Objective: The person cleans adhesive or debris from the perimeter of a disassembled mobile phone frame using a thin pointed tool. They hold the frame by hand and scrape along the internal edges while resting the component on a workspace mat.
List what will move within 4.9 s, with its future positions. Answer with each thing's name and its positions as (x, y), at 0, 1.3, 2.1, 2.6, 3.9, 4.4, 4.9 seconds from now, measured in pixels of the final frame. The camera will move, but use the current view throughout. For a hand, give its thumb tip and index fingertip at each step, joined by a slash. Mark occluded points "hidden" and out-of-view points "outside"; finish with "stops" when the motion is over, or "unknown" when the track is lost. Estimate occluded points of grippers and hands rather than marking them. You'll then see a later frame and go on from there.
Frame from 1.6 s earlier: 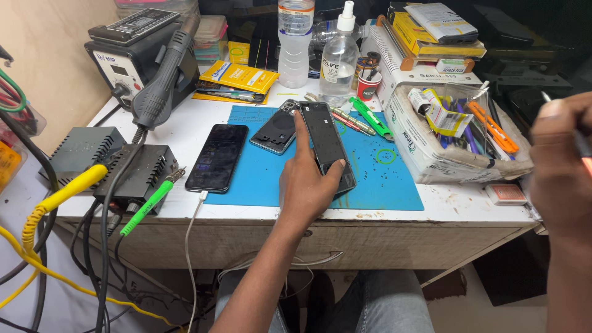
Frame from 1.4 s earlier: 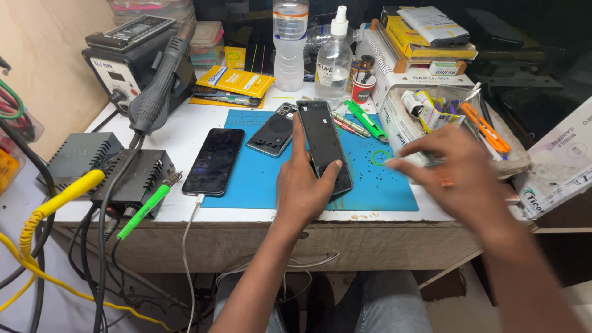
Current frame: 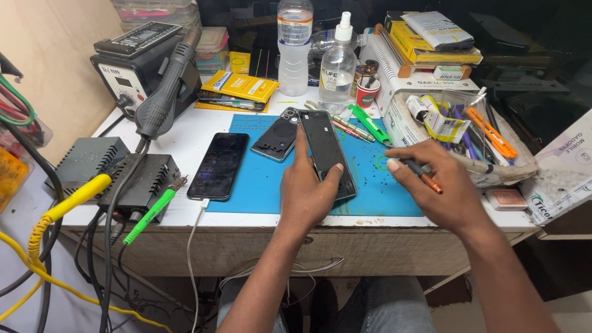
black disassembled phone frame: (327, 154) (333, 161) (336, 159) stops
thin pointed tool with copper end: (413, 168) (389, 195) (393, 199) (392, 196) stops
left hand: (338, 170)/(293, 122) (347, 185)/(296, 133) (348, 185)/(304, 134) (348, 190)/(311, 137) stops
right hand: (398, 166)/(394, 162) (373, 193)/(375, 196) (377, 198)/(376, 200) (375, 195)/(374, 197) stops

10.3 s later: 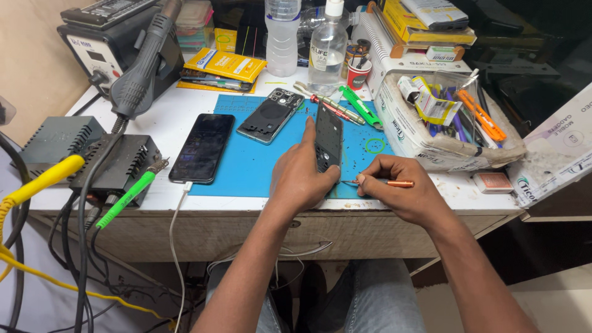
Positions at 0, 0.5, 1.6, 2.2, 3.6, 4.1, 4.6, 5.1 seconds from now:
black disassembled phone frame: (328, 140) (325, 137) (320, 132) (319, 128) (327, 135) (327, 137) stops
thin pointed tool with copper end: (377, 182) (372, 176) (404, 163) (357, 177) (365, 176) (365, 178) (365, 180) (369, 177)
left hand: (335, 173)/(301, 118) (331, 161)/(300, 116) (328, 156)/(295, 110) (325, 150)/(292, 110) (325, 163)/(316, 117) (324, 166)/(314, 121) stops
right hand: (362, 181)/(363, 186) (346, 186)/(346, 166) (378, 153)/(382, 164) (332, 176)/(336, 162) (351, 177)/(351, 178) (352, 177)/(354, 179) (351, 178)/(353, 181) (354, 176)/(350, 174)

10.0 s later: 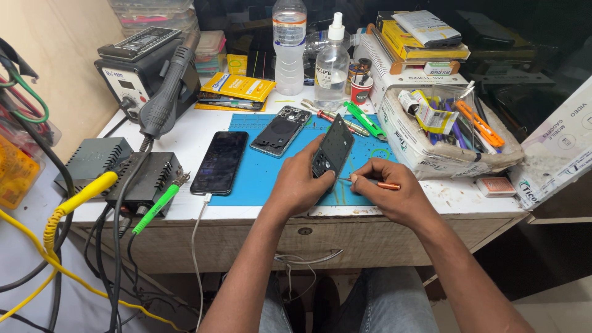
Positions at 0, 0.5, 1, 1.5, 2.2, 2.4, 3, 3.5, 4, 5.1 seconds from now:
thin pointed tool with copper end: (369, 182) (369, 184) (369, 182) (368, 183) (368, 182) (367, 183) (369, 182) (370, 176) (381, 157) hidden
right hand: (355, 181)/(355, 185) (353, 183)/(353, 186) (354, 181)/(354, 185) (353, 182)/(354, 184) (354, 181)/(354, 183) (353, 182)/(354, 185) (353, 181)/(355, 183) (354, 177)/(351, 174) (364, 157)/(364, 147) (509, 258)/(464, 250)

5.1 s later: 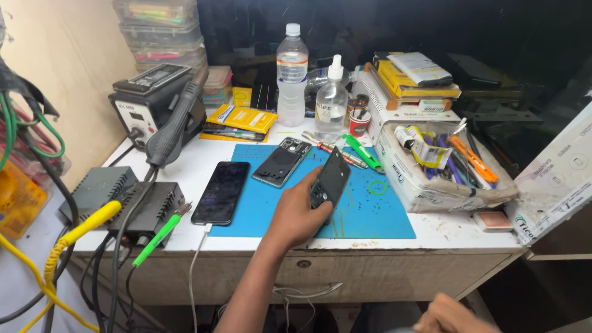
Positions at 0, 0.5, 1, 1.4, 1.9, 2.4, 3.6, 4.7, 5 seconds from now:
thin pointed tool with copper end: hidden (361, 210) (357, 219) (355, 223) (357, 222) stops
right hand: (504, 299)/(460, 288) (351, 209)/(346, 205) (345, 214)/(349, 217) (342, 218)/(348, 218) (345, 217)/(349, 219) (345, 214)/(350, 218) stops

